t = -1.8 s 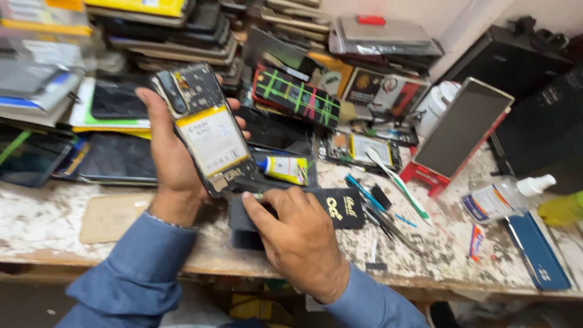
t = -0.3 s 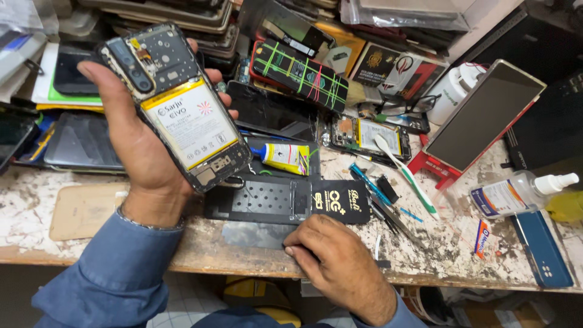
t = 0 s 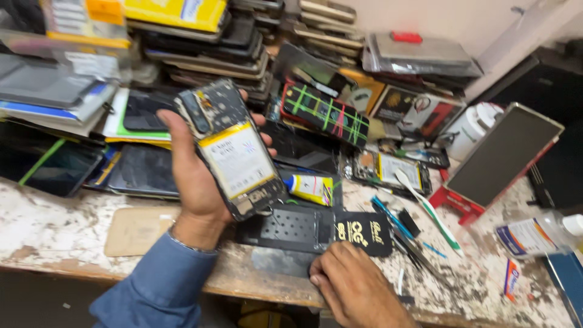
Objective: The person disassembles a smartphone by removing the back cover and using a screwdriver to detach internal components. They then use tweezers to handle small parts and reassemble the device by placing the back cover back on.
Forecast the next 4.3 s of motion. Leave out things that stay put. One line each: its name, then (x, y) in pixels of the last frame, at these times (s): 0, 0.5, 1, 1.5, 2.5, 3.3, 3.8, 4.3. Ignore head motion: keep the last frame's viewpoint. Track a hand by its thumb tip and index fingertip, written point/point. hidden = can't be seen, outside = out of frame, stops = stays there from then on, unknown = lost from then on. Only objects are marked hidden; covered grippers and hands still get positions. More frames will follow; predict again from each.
opened smartphone with exposed battery: (230, 150) (248, 156) (277, 168) (282, 170) (277, 159) (294, 165) (304, 157) (305, 160)
small grey screwdriver: (403, 242) (403, 242) (403, 242) hidden hidden (412, 238) (425, 225) (416, 270)
left hand: (155, 115)/(243, 94) (174, 113)/(267, 103) (223, 117)/(303, 132) (298, 161)/(307, 149) (245, 123)/(297, 140) (251, 122)/(316, 144) (262, 117)/(329, 137) (263, 117)/(329, 136)
right hand: (313, 276)/(317, 272) (303, 227)/(304, 220) (297, 208)/(284, 198) (295, 200)/(283, 192) (357, 186)/(350, 178) (400, 240)/(405, 229) (438, 233)/(444, 224) (415, 270)/(418, 259)

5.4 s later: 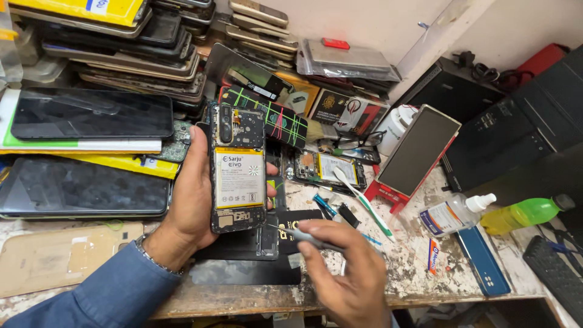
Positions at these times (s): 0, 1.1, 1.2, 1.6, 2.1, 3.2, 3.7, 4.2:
opened smartphone with exposed battery: (239, 168) (237, 170) (239, 171) (237, 172) (238, 170) (246, 187) (249, 197) (244, 177)
small grey screwdriver: (312, 240) (281, 230) (286, 233) (283, 231) (288, 228) (295, 236) (304, 232) (293, 230)
left hand: (190, 127)/(261, 142) (202, 133)/(261, 152) (202, 133)/(261, 152) (201, 133)/(258, 150) (200, 134)/(258, 149) (229, 140)/(274, 178) (236, 150)/(274, 187) (211, 137)/(270, 162)
right hand: (304, 244)/(317, 230) (279, 245)/(283, 229) (277, 242)/(281, 222) (281, 240)/(284, 217) (280, 239)/(291, 204) (290, 247)/(289, 233) (305, 244)/(308, 228) (295, 240)/(298, 227)

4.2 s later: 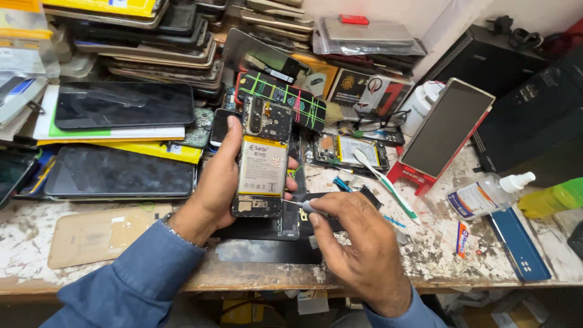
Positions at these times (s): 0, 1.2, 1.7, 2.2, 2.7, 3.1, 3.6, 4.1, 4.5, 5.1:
opened smartphone with exposed battery: (262, 158) (260, 156) (259, 155) (257, 157) (255, 156) (270, 178) (263, 163) stops
small grey screwdriver: (312, 207) (312, 200) (307, 200) (303, 202) (316, 208) (296, 219) (298, 219) (272, 208) (268, 207) (263, 203)
left hand: (228, 118)/(287, 142) (227, 120)/(283, 144) (226, 117)/(281, 142) (229, 118)/(282, 140) (232, 118)/(278, 144) (259, 133)/(296, 169) (234, 120)/(287, 145) (221, 116)/(284, 139) (221, 117)/(282, 138) (225, 119)/(284, 141)
right hand: (314, 218)/(316, 204) (305, 207)/(311, 182) (305, 204)/(309, 187) (303, 209)/(305, 185) (323, 224)/(317, 209) (302, 230)/(298, 216) (299, 231)/(300, 213) (271, 221)/(272, 201) (261, 217)/(269, 197) (266, 212)/(266, 187)

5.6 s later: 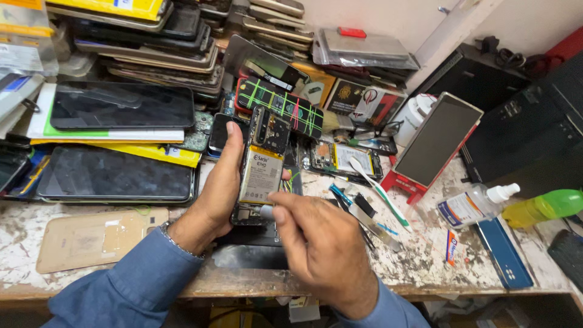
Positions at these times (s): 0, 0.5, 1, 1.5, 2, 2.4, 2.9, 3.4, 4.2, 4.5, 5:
opened smartphone with exposed battery: (261, 168) (260, 168) (261, 169) (266, 186) (265, 181) (250, 156) (247, 155) (243, 153) stops
small grey screwdriver: (268, 211) (267, 211) (305, 224) (315, 222) (326, 223) (295, 223) (272, 226) (263, 225) (261, 219) (265, 220) (258, 222)
left hand: (230, 126)/(285, 148) (229, 124)/(282, 149) (238, 120)/(289, 160) (251, 134)/(290, 179) (248, 129)/(292, 170) (203, 118)/(269, 137) (198, 120)/(267, 135) (198, 122)/(261, 133) stops
right hand: (270, 220)/(274, 195) (269, 220)/(273, 202) (309, 238)/(314, 224) (306, 231)/(326, 194) (317, 235)/(329, 188) (287, 233)/(295, 196) (261, 237)/(269, 197) (257, 238)/(265, 219) (260, 231)/(261, 198) (264, 229)/(265, 197) (264, 236)/(260, 208)

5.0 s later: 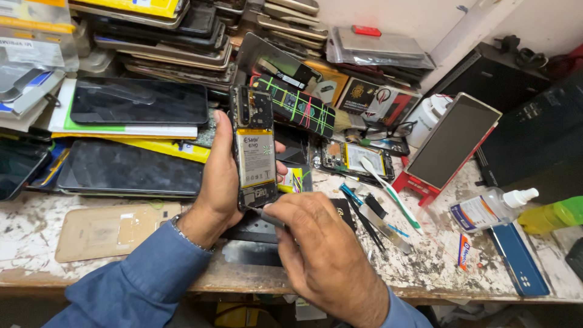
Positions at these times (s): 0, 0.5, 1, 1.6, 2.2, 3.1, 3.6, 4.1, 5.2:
opened smartphone with exposed battery: (255, 149) (255, 147) (256, 149) (250, 147) (249, 145) (258, 147) (265, 154) (273, 159) (272, 165)
small grey screwdriver: (271, 217) (273, 215) (276, 214) (351, 215) (336, 229) hidden hidden hidden hidden
left hand: (213, 116)/(271, 129) (215, 116)/(272, 130) (217, 115)/(275, 131) (197, 110)/(271, 122) (201, 108)/(268, 111) (214, 116)/(284, 127) (229, 120)/(287, 135) (247, 123)/(301, 156) (246, 125)/(300, 161)
right hand: (276, 231)/(274, 203) (275, 230)/(274, 201) (273, 227)/(275, 205) (344, 224)/(354, 213) (333, 238)/(342, 233) (290, 203)/(292, 184) (282, 213)/(289, 190) (280, 217)/(291, 195) (281, 230)/(292, 202)

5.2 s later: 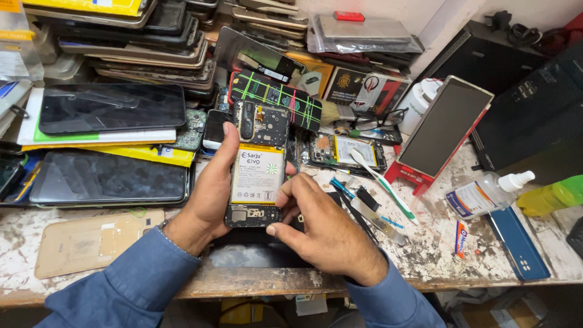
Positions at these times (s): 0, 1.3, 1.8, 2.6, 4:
opened smartphone with exposed battery: (258, 164) (252, 164) (233, 147) (225, 172) (274, 278)
flat metal pry blade: (379, 221) (379, 221) (380, 217) (381, 210) (343, 232)
left hand: (227, 124)/(287, 158) (215, 121)/(275, 139) (214, 122)/(254, 121) (239, 173)/(237, 136) (284, 272)/(286, 236)
right hand: (271, 231)/(281, 201) (280, 227)/(279, 201) (363, 195)/(361, 186) (371, 212)/(374, 197) (324, 231)/(322, 219)

